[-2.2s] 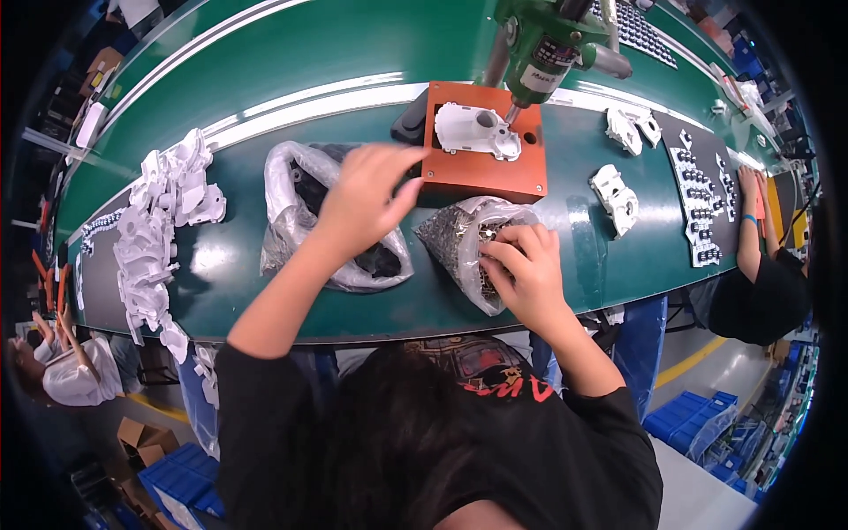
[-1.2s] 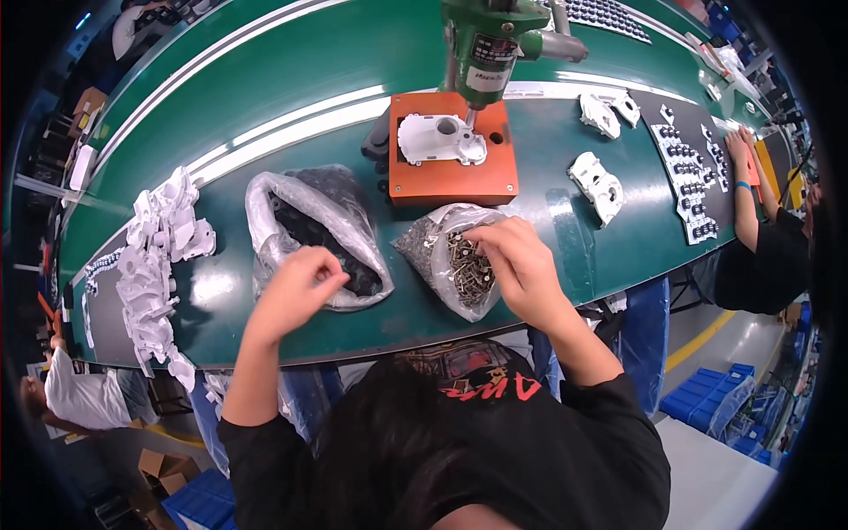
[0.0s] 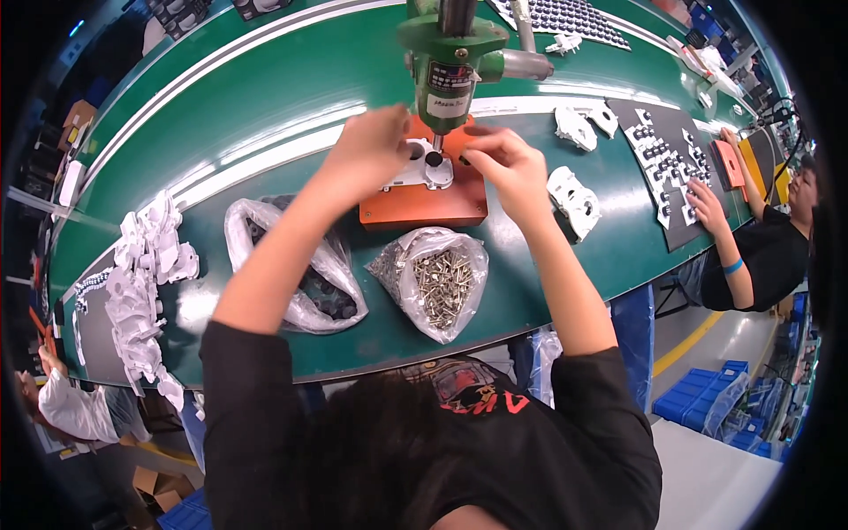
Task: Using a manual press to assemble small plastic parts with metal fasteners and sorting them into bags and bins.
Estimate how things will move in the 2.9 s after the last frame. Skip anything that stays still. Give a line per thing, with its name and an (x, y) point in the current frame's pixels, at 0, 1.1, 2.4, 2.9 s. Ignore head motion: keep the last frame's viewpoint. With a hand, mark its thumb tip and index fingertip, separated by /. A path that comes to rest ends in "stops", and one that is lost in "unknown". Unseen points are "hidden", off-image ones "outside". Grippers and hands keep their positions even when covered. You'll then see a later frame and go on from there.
press lever with red knob: (523, 24) (523, 24) hidden (576, 9)
small metal pin: (462, 156) (440, 156) (437, 156) hidden
left hand: (408, 150)/(409, 126) (412, 203)/(403, 170) (414, 202)/(407, 169) (429, 190)/(424, 171)
right hand: (468, 155)/(468, 150) (443, 158)/(442, 148) (453, 176)/(442, 156) outside

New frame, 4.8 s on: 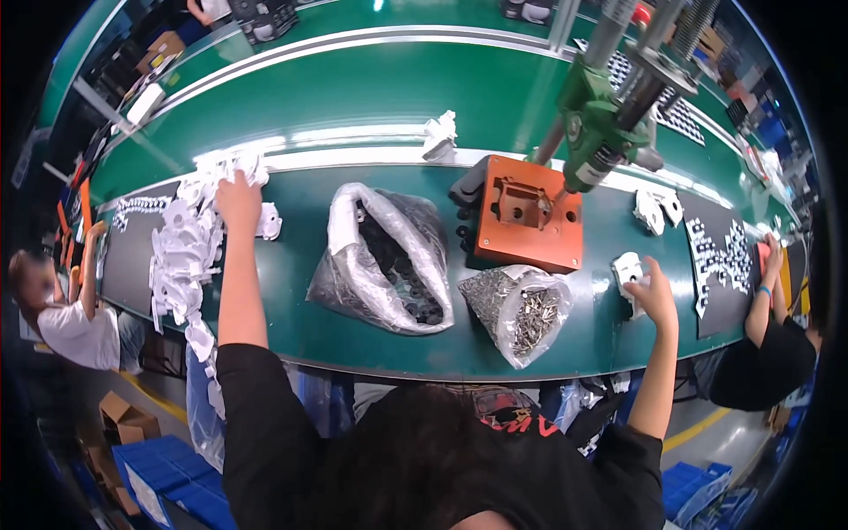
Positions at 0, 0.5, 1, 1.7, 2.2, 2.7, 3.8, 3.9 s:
white plastic housing body: (244, 170) (242, 193) (503, 287) (504, 291) (515, 282) (527, 192) (537, 202) (539, 203)
white plastic housing cover: (628, 276) (654, 284) (517, 306) (515, 306) (518, 292) hidden hidden hidden
left hand: (253, 185)/(238, 173) (230, 178)/(229, 169) (488, 287)/(485, 263) (496, 292)/(497, 277) (481, 285)/(497, 262) (504, 203)/(516, 193) (530, 222)/(537, 204) (527, 222)/(534, 204)
right hand: (629, 285)/(647, 257) (667, 271)/(659, 254) (491, 356)/(543, 262) (488, 360)/(535, 273) (469, 335)/(525, 260) (534, 321)/(534, 299) (520, 320)/(524, 297) (520, 320)/(524, 297)

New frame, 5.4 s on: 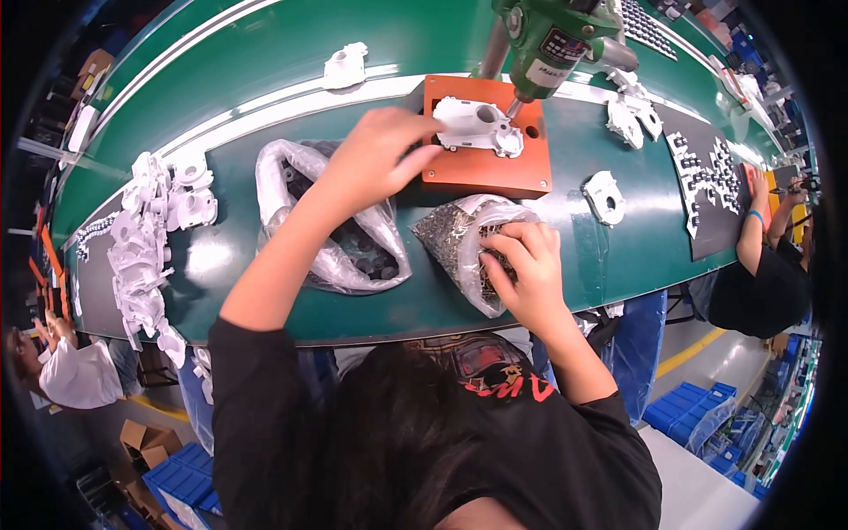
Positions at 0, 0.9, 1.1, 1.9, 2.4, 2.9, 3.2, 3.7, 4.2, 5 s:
press lever with red knob: (610, 19) (610, 19) (610, 19) (610, 19) (610, 19) (610, 19) (610, 19) (610, 19) (659, 13) outside
small black plastic roller: hidden (344, 219) (380, 195) (502, 124) stops
small metal pin: hidden hidden hidden (552, 192) (511, 120) (503, 121) (508, 123) hidden hidden hidden
left hand: (431, 151)/(430, 134) (336, 212)/(351, 209) (402, 136)/(401, 129) (504, 117)/(512, 103) (472, 164)/(465, 133) (475, 177)/(473, 143) (476, 178)/(474, 143) unknown
right hand: (489, 257)/(488, 239) (494, 257)/(496, 247) (497, 256)/(497, 246) (560, 194)/(560, 182) (522, 121)/(520, 113) (508, 122)/(513, 119) (511, 132)/(511, 122) (610, 86)/(598, 72) unknown

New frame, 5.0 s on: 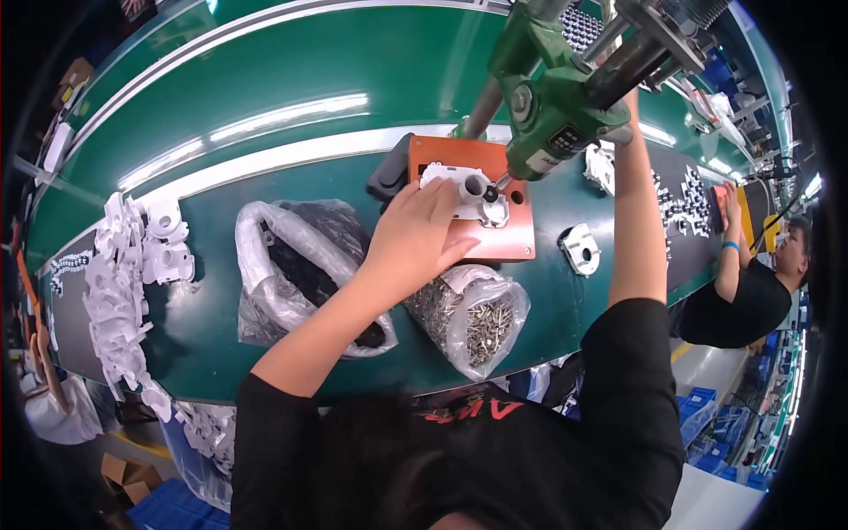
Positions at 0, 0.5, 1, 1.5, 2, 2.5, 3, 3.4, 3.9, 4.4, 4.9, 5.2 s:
white plastic housing body: (465, 192) (489, 194) (372, 51) (626, 204) stops
white plastic housing body: hidden hidden (608, 121) (611, 122) (611, 111) (592, 153) (592, 273) (573, 371) (451, 361) (447, 351) (443, 314) (456, 199)
white plastic housing cover: (598, 168) (598, 168) (598, 168) (598, 168) (598, 168) (599, 167) (550, 346) (465, 334) (416, 348) (415, 347) hidden hidden
press lever with red knob: (612, 33) (622, 89) stops
left hand: (474, 241)/(463, 197) (479, 201)/(478, 166) (354, 110)/(342, 84) (275, 256)/(273, 235) (265, 322)/(265, 309) (336, 333)/(339, 313) (516, 367)/(572, 375) (407, 286)/(472, 268) (389, 286)/(452, 278) (398, 289)/(447, 276) (398, 276)/(400, 260) (442, 157)/(444, 156)
right hand: (614, 71)/(602, 58) (584, 122)/(601, 115) (587, 131)/(612, 119) (607, 128)/(615, 122) (597, 118)/(610, 107) (573, 161)/(595, 135) (632, 255)/(576, 227) (529, 385)/(561, 326) (457, 387)/(441, 380) (451, 382)/(435, 369) (464, 365)/(466, 329) (489, 323)/(487, 302)

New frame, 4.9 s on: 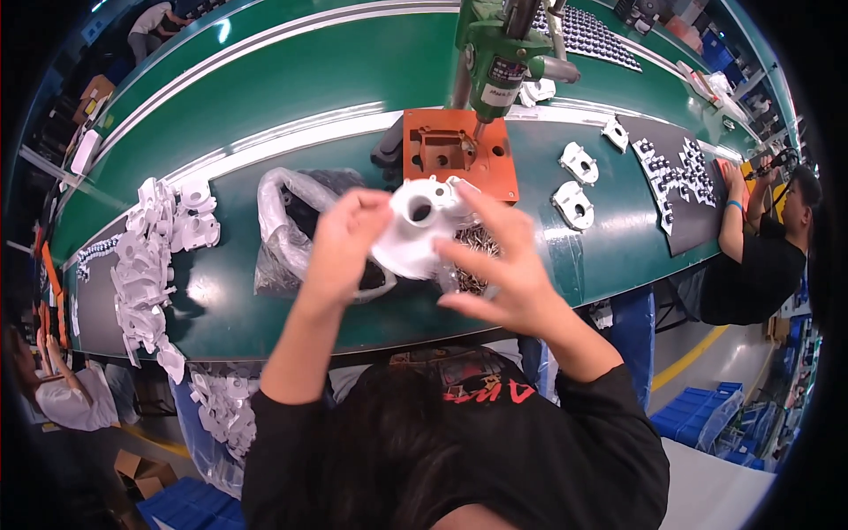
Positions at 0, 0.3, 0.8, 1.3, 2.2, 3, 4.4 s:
white plastic housing body: (424, 225) (443, 153) (454, 149) stops
small black plastic roller: hidden hidden hidden hidden hidden (402, 130) (470, 145)
small metal pin: hidden hidden hidden hidden (471, 243) (484, 238) (476, 146)
left hand: (389, 206)/(393, 198) (431, 123)/(433, 123) (440, 135)/(442, 123) (338, 222)/(330, 217) (311, 258)/(312, 250) (402, 129)/(393, 125) (455, 203)/(446, 168)
right hand: (453, 287)/(447, 241) (483, 264)/(477, 240) (480, 267)/(471, 244) (484, 259)/(483, 250) (479, 249)/(477, 240) (497, 242)/(493, 234) (481, 149)/(481, 144)

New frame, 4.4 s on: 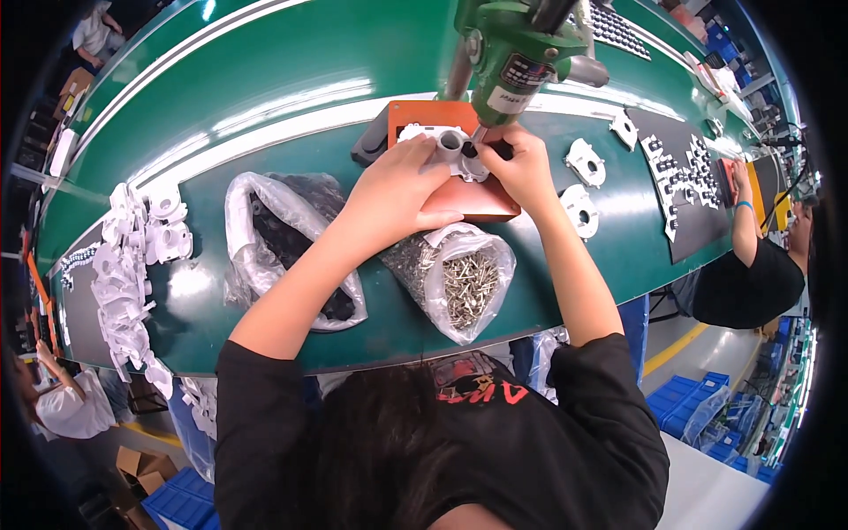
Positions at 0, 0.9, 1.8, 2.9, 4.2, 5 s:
white plastic housing body: (445, 150) (448, 150) (424, 115) (459, 81) stops
press lever with red knob: (586, 29) (613, 23) hidden hidden hidden hidden
green manual press with orange fixture: (492, 114) (492, 114) (492, 114) (418, 102) hidden (409, 107)
plastic bag of black parts: (289, 246) (289, 246) (289, 246) (288, 254) (413, 311) (541, 234)
left hand: (449, 212)/(441, 171) (458, 213)/(455, 169) (424, 123)/(397, 102) (260, 234)/(237, 210) (231, 415)/(197, 297) (497, 303)/(511, 251)
right hand: (482, 148)/(481, 141) (715, 19)/(699, 5) (611, 90)/(593, 77) (418, 151)/(431, 107) (768, 184)/outside (572, 252)/(577, 214)

